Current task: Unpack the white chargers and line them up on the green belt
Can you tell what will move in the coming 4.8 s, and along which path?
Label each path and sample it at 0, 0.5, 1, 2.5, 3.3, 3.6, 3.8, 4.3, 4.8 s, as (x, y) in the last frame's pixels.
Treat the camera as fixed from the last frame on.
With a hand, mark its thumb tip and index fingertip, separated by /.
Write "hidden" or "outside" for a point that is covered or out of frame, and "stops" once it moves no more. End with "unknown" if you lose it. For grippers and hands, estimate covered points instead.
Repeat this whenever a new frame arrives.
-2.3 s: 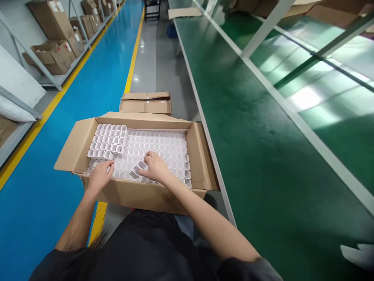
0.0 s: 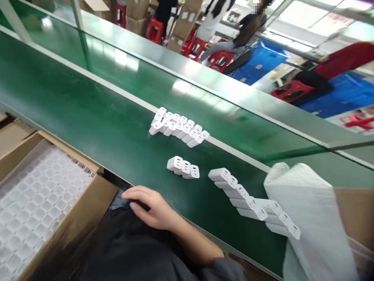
bunch of three white charger shells: (184, 167) (188, 169) (150, 163) outside outside outside outside hidden hidden
right hand: (134, 205)/(123, 202) (214, 185)/(221, 176) (177, 183)/(184, 169) outside outside outside (4, 276)/outside (19, 239)/(2, 242) (189, 138)/(193, 127)

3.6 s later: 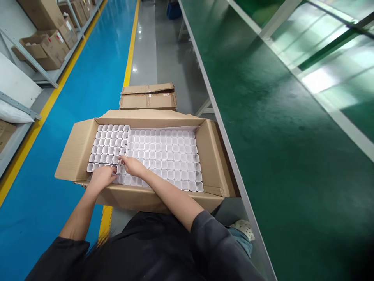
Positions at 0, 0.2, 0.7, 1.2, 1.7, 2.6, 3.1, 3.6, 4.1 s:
white charger shell: outside outside outside outside outside outside (352, 269) (345, 263) outside
left hand: (116, 175)/(114, 174) (116, 172)/(113, 174) (154, 157)/(149, 151) unknown
right hand: (126, 167)/(117, 161) (127, 169)/(118, 162) (174, 181)/(166, 171) unknown

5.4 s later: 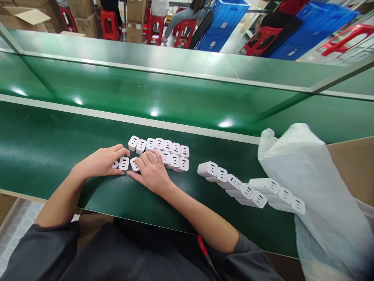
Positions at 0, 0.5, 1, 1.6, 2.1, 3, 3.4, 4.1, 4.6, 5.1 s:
white charger shell: (115, 163) (118, 163) hidden hidden hidden hidden (127, 172) stops
white charger shell: (124, 163) (127, 163) hidden hidden hidden hidden hidden hidden (136, 175) (136, 175)
white charger shell: (134, 164) (137, 164) (139, 163) (137, 161) (137, 164) (147, 177) hidden hidden (146, 175) (146, 175)
white charger shell: (149, 158) (149, 158) (149, 158) (147, 160) (147, 162) (156, 176) hidden hidden (156, 176) (156, 176)
white charger shell: (158, 155) (158, 155) (157, 155) (156, 160) (156, 160) (167, 175) (165, 179) stops
white charger shell: (165, 158) (166, 157) (167, 158) (169, 160) (168, 162) (177, 179) stops
white charger shell: (175, 161) (175, 161) (175, 161) (175, 161) (175, 167) (188, 185) (190, 184) (186, 185) (194, 188) (194, 188)
white charger shell: (183, 164) (183, 164) (183, 164) (183, 164) (185, 172) (200, 192) (202, 189) (206, 188) (233, 194) (223, 192)
left hand: (123, 170)/(127, 158) (127, 171)/(128, 155) (146, 171)/(143, 151) (145, 170)/(146, 151) (146, 171)/(150, 155) (158, 191)/(166, 166) (170, 187)/(172, 171) (170, 189)/(173, 171) (157, 169)/(158, 154) (143, 163)/(143, 154)
right hand: (130, 171)/(136, 164) (164, 164)/(163, 158) (160, 172)/(155, 161) (199, 163)/(188, 150) (175, 175)/(171, 158) (185, 199)/(184, 171) (196, 194)/(197, 171) (190, 192)/(193, 172) (228, 197)/(237, 183) (193, 194)/(200, 179)

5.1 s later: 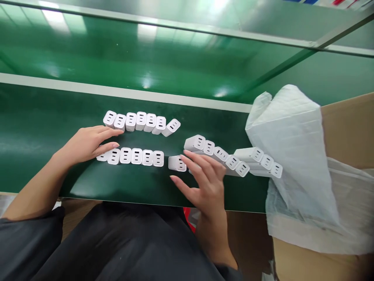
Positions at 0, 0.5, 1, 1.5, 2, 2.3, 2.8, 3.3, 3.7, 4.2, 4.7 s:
white charger shell: (158, 158) (195, 191) (197, 176) (204, 165) stops
white charger shell: (178, 163) (178, 163) (178, 163) (178, 163) (156, 156) stops
white charger shell: (160, 124) (160, 124) (160, 124) (160, 124) (160, 124) (160, 124) (160, 124) (160, 124) (158, 125) (157, 133) (151, 133)
left hand: (117, 144)/(121, 133) (113, 141)/(118, 133) (116, 144)/(119, 135) (115, 147)/(119, 135) (130, 166)/(136, 147) (129, 167)/(135, 144) (113, 139)/(118, 126) (108, 131)/(113, 123) (110, 130)/(113, 110) (136, 131)/(143, 110) (129, 131)/(133, 118)
right hand: (174, 170)/(182, 155) (193, 192)/(198, 176) (195, 179)/(202, 167) (180, 172)/(183, 161) (157, 167)/(152, 154) (179, 141)/(174, 121) (173, 132)/(176, 120) (171, 133)/(173, 121) (161, 131)/(156, 114) (166, 132)/(148, 120) (147, 136)/(143, 119)

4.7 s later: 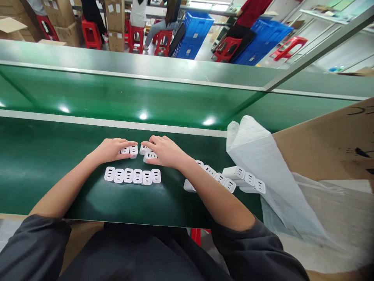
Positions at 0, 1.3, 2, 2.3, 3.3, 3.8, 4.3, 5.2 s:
white charger shell: (124, 150) (127, 153) (127, 155) (128, 155) (114, 151) stops
white charger shell: (134, 151) (136, 153) (136, 155) (137, 154) (122, 151) stops
white charger shell: (144, 149) (145, 152) (142, 157) (143, 157) (134, 156) (134, 156) (134, 156) (157, 136)
white charger shell: hidden (153, 152) (151, 158) (152, 157) (142, 157) (177, 138) (186, 143) (186, 143)
white charger shell: (150, 156) (162, 154) (160, 162) (160, 161) (150, 159) (185, 143) hidden hidden
left hand: (133, 155)/(136, 144) (135, 159)/(139, 148) (133, 161)/(138, 150) (133, 162)/(139, 150) (120, 141)/(124, 137) (112, 140)/(117, 139) (107, 160)/(116, 146) (119, 157)/(124, 132)
right hand: (147, 159)/(143, 145) (165, 158)/(153, 144) (160, 166)/(151, 151) (164, 165)/(151, 152) (143, 162)/(141, 150) (173, 142)/(180, 134) (164, 149)/(162, 139) (155, 140)/(151, 130)

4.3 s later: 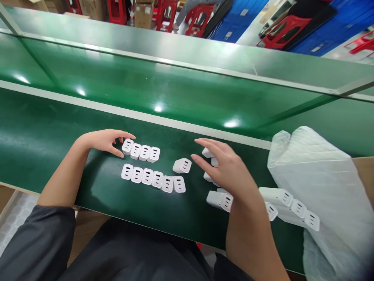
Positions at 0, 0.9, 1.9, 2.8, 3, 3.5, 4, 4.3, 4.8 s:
white charger shell: (127, 145) (137, 149) (141, 151) stops
white charger shell: (136, 151) (136, 151) (136, 151) (157, 153) (156, 154) (153, 154) (149, 155) stops
white charger shell: (145, 152) (145, 152) (167, 152) (200, 147) stops
white charger shell: (154, 154) (187, 135) (210, 150) stops
white charger shell: (182, 165) (182, 165) (182, 165) (182, 165) (182, 165) (163, 158) (158, 159) stops
left hand: (125, 155)/(135, 139) (140, 155)/(149, 126) (143, 159)/(151, 149) (146, 160)/(152, 149) (146, 160)/(152, 149) (146, 161)/(151, 149) (140, 162)/(150, 147) stops
right hand: (196, 154)/(194, 141) (185, 140)/(180, 127) (165, 157)/(162, 147) (200, 150)/(198, 141) (205, 151)/(203, 138) (170, 162)/(166, 151) (177, 171)/(171, 154) (176, 193)/(170, 161) (171, 192)/(166, 171)

